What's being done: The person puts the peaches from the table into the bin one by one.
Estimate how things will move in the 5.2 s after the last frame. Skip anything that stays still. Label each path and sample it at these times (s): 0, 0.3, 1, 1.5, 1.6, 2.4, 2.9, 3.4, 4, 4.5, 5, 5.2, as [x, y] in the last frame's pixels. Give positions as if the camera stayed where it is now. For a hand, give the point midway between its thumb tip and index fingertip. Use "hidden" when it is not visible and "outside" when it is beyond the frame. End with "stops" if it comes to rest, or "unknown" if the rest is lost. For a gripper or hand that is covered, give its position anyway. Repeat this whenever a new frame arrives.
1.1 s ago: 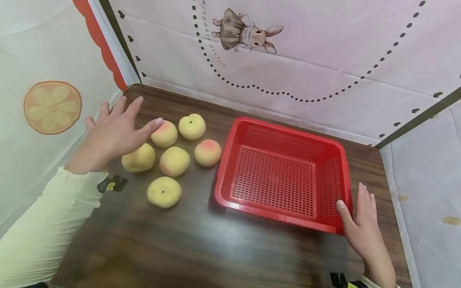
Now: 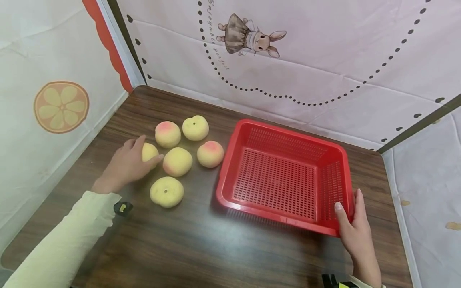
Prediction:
yellow peach: [145, 155] [145, 156] [145, 155] [144, 153] [143, 152] [141, 147] [140, 144] [140, 142] [139, 139] [139, 134] [141, 132] [143, 132]
left hand: [145, 145] [147, 147] [144, 148] [142, 146] [142, 145] [139, 140] [138, 137] [138, 135] [138, 132] [136, 127] [139, 124] [141, 124]

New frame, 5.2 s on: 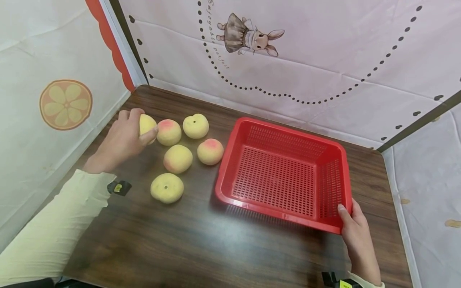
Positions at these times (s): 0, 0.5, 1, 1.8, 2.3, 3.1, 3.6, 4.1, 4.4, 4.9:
yellow peach: [143, 129] [150, 128] [151, 125] [158, 124] [164, 124] [175, 122] [180, 120] [185, 120] [189, 120] [198, 119]
left hand: [142, 121] [148, 121] [150, 119] [157, 118] [162, 118] [173, 115] [178, 115] [184, 117] [187, 116] [196, 116]

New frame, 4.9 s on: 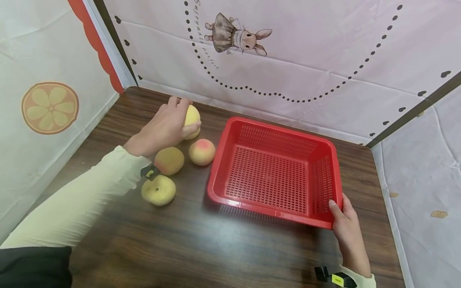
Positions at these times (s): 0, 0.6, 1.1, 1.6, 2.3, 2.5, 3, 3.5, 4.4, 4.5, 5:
yellow peach: [187, 120] [197, 120] [205, 120] [211, 120] [223, 120] [226, 121] [236, 122] [248, 122] [258, 126] [258, 127] [257, 135]
left hand: [186, 116] [196, 117] [206, 117] [211, 117] [222, 119] [226, 119] [236, 121] [248, 124] [256, 125] [257, 126] [257, 134]

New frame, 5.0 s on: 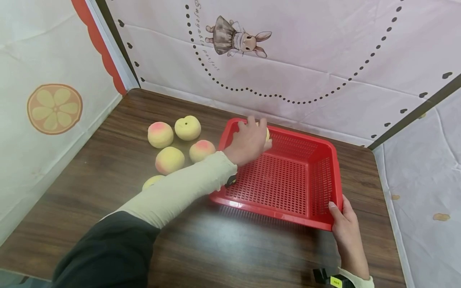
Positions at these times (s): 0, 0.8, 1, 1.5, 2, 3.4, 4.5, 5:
left hand: [257, 135] [250, 142] [250, 143] [249, 146] [248, 148] [248, 150] [251, 146] [248, 141]

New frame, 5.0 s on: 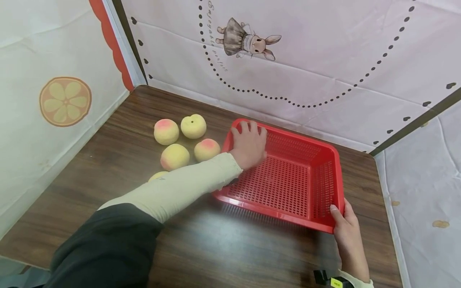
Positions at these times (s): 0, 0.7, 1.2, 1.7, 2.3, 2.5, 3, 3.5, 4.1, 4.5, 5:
left hand: [253, 141] [243, 132] [223, 124] [193, 114] [168, 120] [167, 124] [169, 127] [168, 131] [166, 129] stops

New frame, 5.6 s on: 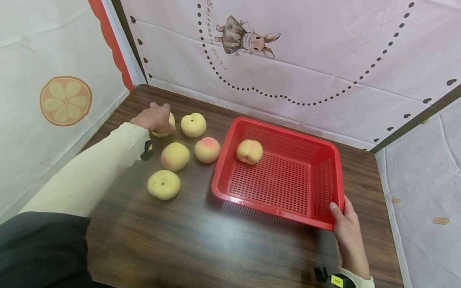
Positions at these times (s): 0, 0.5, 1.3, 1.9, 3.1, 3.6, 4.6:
yellow peach with pink blush: [163, 124] [162, 120] [164, 117] [172, 117] [189, 115] [200, 114] [223, 117]
left hand: [162, 121] [161, 117] [165, 114] [173, 115] [186, 119] [199, 118] [222, 119]

